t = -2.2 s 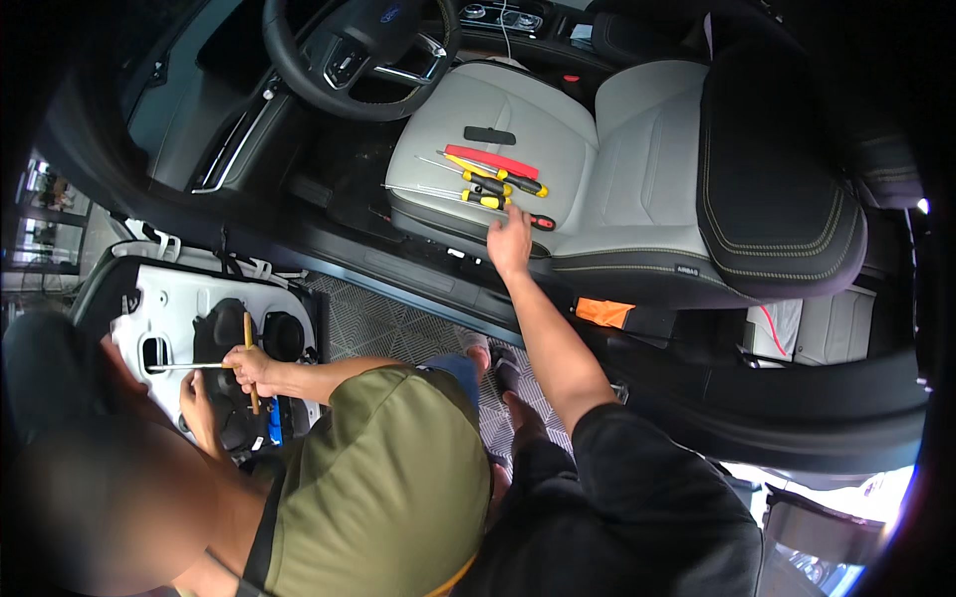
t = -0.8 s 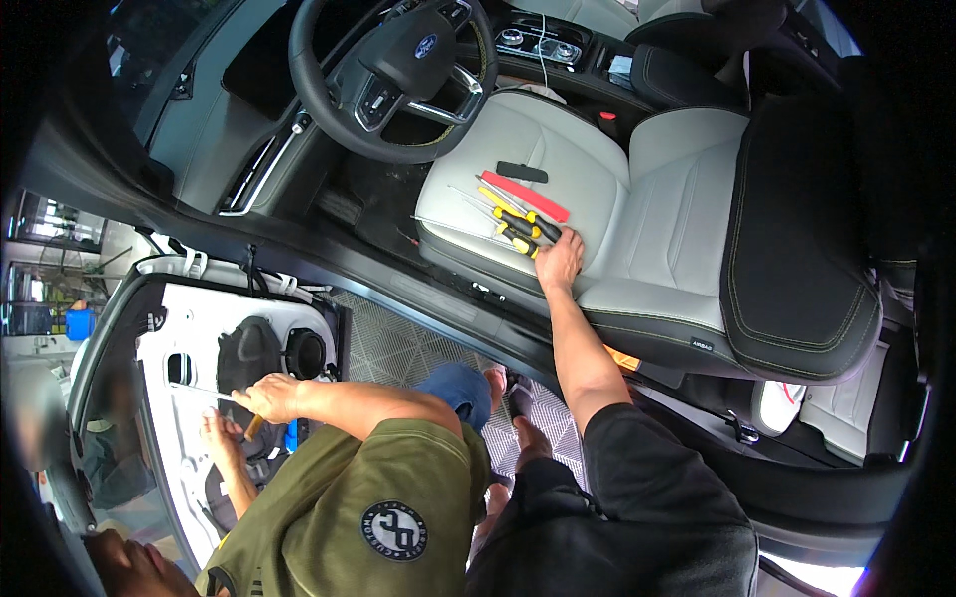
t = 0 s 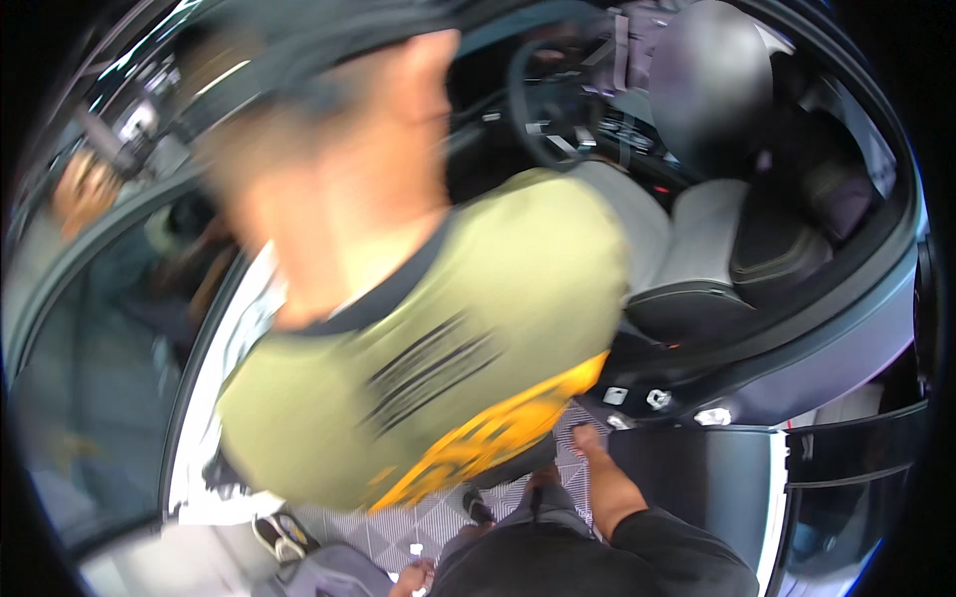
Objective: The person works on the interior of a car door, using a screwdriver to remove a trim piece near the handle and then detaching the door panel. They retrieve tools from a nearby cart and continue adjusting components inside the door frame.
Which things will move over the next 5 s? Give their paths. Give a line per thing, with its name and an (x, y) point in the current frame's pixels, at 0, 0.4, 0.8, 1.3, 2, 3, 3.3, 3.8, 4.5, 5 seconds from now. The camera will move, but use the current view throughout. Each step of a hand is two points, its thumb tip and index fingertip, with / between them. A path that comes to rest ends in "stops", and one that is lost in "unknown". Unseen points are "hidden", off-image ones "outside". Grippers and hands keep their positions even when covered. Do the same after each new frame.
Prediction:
left hand: (429, 567)/(434, 564) (411, 596)/(415, 592) outside/(424, 590) (365, 573)/(368, 576) (344, 519)/(351, 516) (334, 532)/(339, 534) (336, 544)/(338, 549) (336, 550)/(342, 550) (400, 512)/(403, 511) (428, 542)/(430, 536)
right hand: (572, 433)/(571, 442) (564, 507)/(563, 505) (577, 495)/(573, 490) (558, 549)/(556, 547) (239, 542)/(215, 499) (188, 458)/(165, 413) (194, 477)/(173, 434) (415, 532)/(429, 527) (632, 402)/(617, 408) (538, 403)/(556, 366)

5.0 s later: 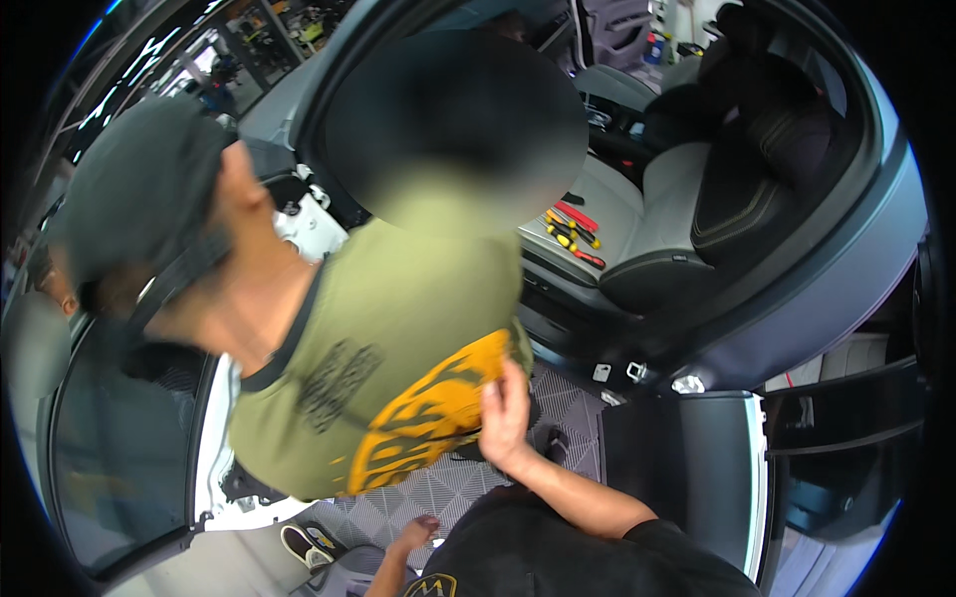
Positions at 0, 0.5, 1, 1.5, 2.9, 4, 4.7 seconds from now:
red and black handled pry screwdriver: hidden hidden (492, 253) (484, 371) hidden hidden hidden
left hand: (436, 527)/(440, 522) (429, 536)/(434, 530) (353, 325)/(346, 321) (392, 456)/(396, 456) outside outside unknown
right hand: (486, 385)/(502, 350) (516, 311)/(517, 315) (486, 267)/(493, 262) (485, 389)/(480, 380) outside outside outside

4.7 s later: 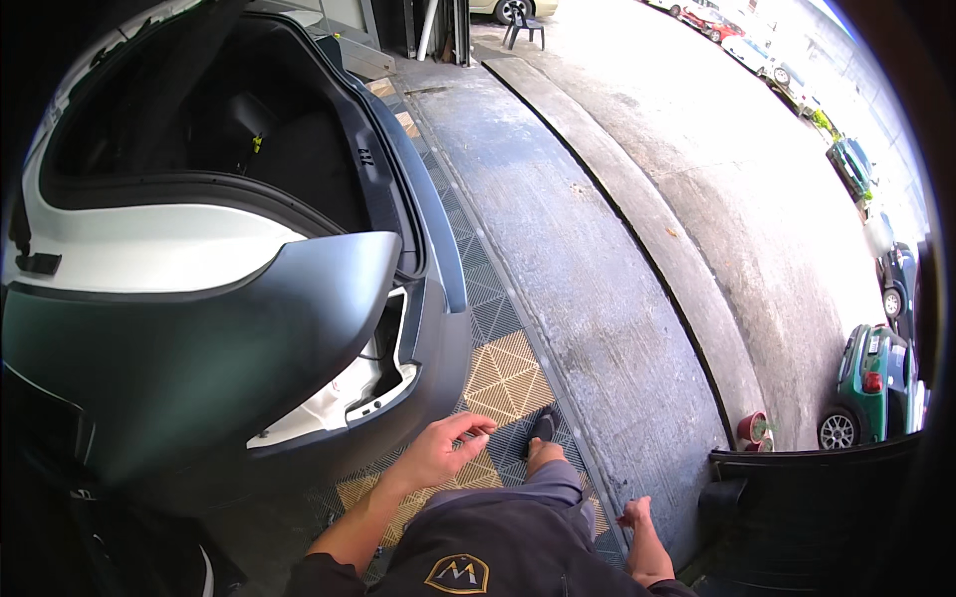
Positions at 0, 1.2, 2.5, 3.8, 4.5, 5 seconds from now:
red and black handled pry screwdriver: hidden hidden hidden (105, 186) (97, 217) (81, 219)
left hand: (484, 435)/(492, 421) outside (307, 92)/(307, 97) (125, 191)/(126, 194) (65, 232)/(66, 236) (65, 230)/(61, 235)
right hand: (631, 500)/(633, 503) (504, 127)/(504, 131) (250, 77)/(253, 78) (105, 185)/(106, 186) (97, 217)/(97, 218) (81, 218)/(82, 220)

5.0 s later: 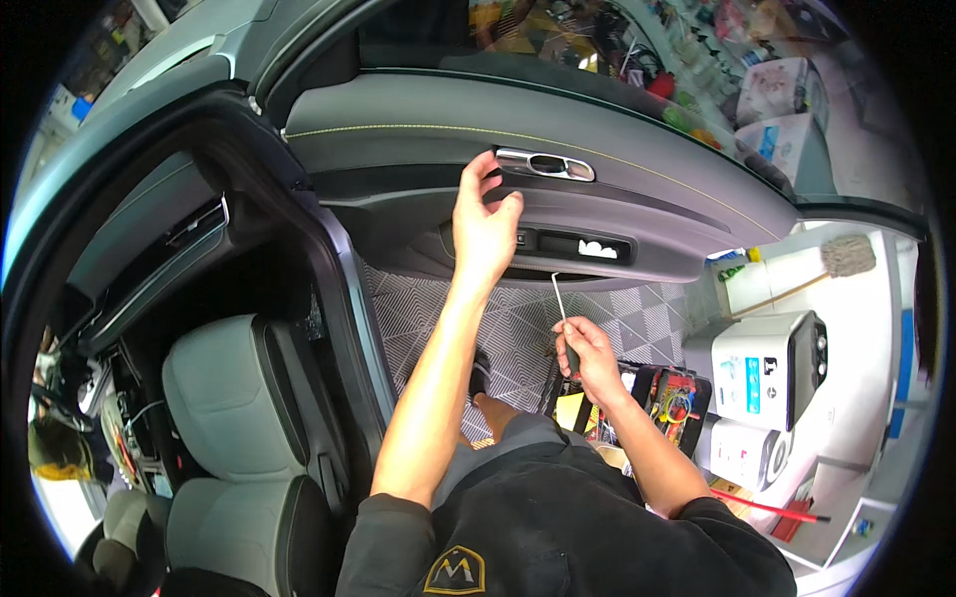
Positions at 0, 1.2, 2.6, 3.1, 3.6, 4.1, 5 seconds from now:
red and black handled pry screwdriver: (565, 322) (522, 199) (546, 185) (538, 205) (532, 189) (594, 285) (593, 225)
chrome interior door handle: (544, 164) (588, 196) (597, 189) (580, 192) (543, 182) (550, 190) (553, 197)
left hand: (517, 196)/(492, 157) (576, 267)/(545, 205) (574, 264)/(571, 228) (558, 262)/(561, 231) (495, 214)/(511, 200) (501, 246)/(524, 220) (512, 199)/(548, 167)
right hand: (568, 330)/(557, 333) (537, 203)/(512, 207) (552, 191)/(536, 202) (542, 200)/(517, 214) (531, 224)/(508, 237) (567, 275)/(563, 281) (578, 223)/(562, 235)

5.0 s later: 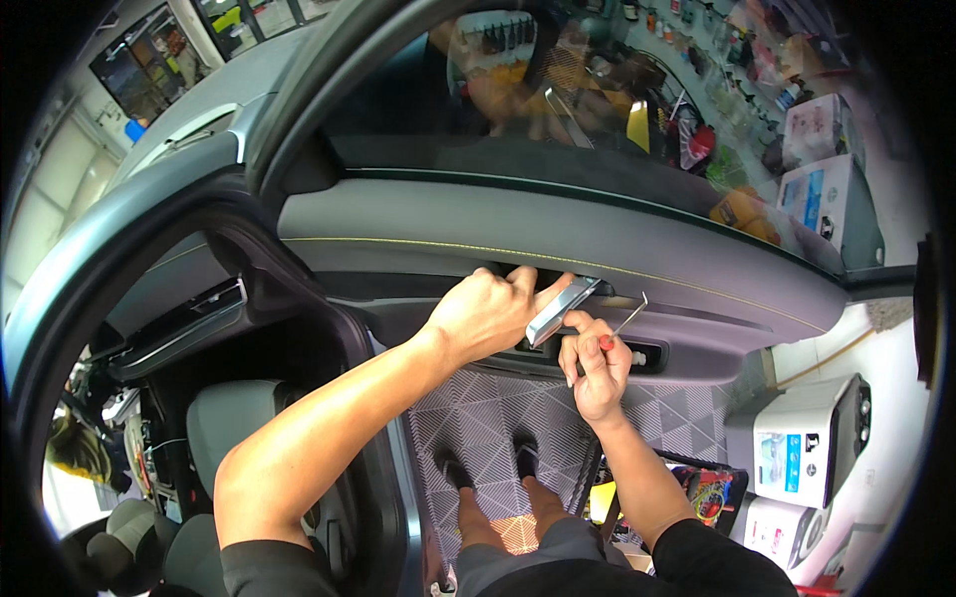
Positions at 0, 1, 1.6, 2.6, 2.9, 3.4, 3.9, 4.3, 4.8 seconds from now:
red and black handled pry screwdriver: (608, 340) (616, 316) (620, 306) (613, 308) (616, 306) (622, 306) (602, 301) (603, 303) (557, 496)
small black trim cover: hidden hidden (509, 278) (516, 293) (510, 293) (456, 327) (458, 446) (426, 481) (485, 517)
chrome interior door handle: (562, 310) (567, 292) (572, 281) (569, 281) (571, 279) (576, 279) (556, 285) (549, 273) (552, 273)
left hand: (522, 305)/(563, 268) (509, 310)/(504, 258) (518, 264)/(499, 256) (518, 280)/(494, 248) (519, 274)/(496, 258) (443, 308)/(439, 301) (416, 432)/(424, 427) (396, 449)/(406, 440) (474, 504)/(475, 483)
right hand: (590, 341)/(573, 350) (599, 312)/(584, 325) (606, 299)/(595, 320) (602, 299)/(589, 318) (603, 297)/(590, 316) (602, 305)/(587, 314) (578, 302)/(561, 310) (574, 312)/(560, 324) (530, 511)/(523, 487)

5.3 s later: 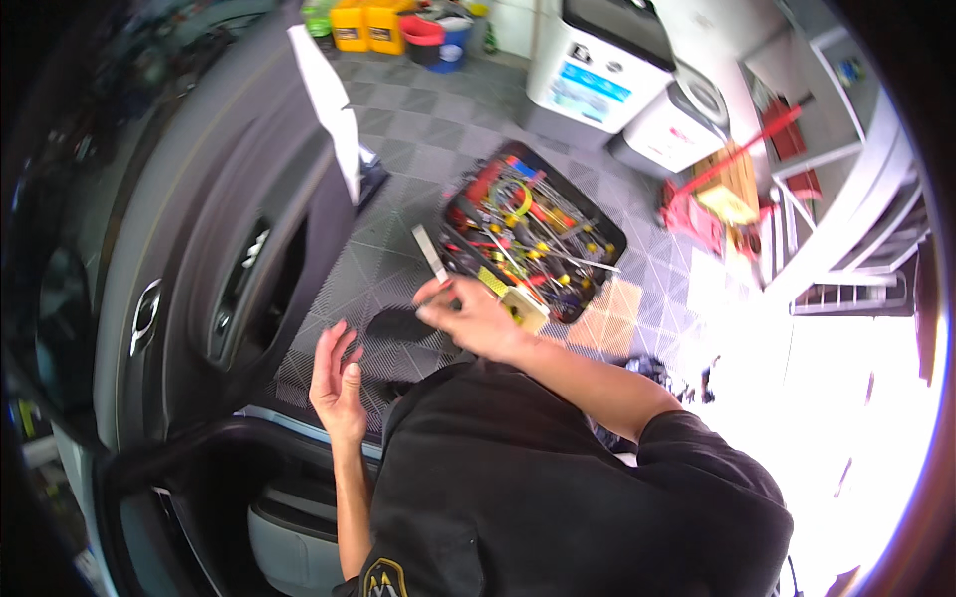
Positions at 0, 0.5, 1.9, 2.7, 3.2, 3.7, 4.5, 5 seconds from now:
red and black handled pry screwdriver: (444, 279) (552, 301) hidden hidden hidden hidden hidden hidden
small black trim cover: (400, 324) (531, 305) hidden hidden hidden hidden hidden hidden
crumpled white tissue: (255, 248) (255, 248) (255, 248) hidden hidden (368, 213) (353, 210) (361, 211)
car door with gray interior panel: (179, 269) (179, 269) (179, 269) (179, 269) (179, 269) (211, 269) (206, 253) (210, 253)
left hand: (355, 364)/(333, 332) (438, 324)/(435, 304) (338, 442)/(336, 414) (323, 359)/(322, 345) (272, 313)/(270, 306) (259, 265)/(257, 277) (251, 265)/(256, 273) (251, 277)/(254, 281)
right hand: (428, 313)/(428, 303) (551, 311)/(553, 299) (548, 252)/(553, 252) (272, 268)/(252, 277) (284, 214)/(275, 225) (380, 212)/(373, 215) (359, 211)/(352, 214) (367, 208)/(360, 213)

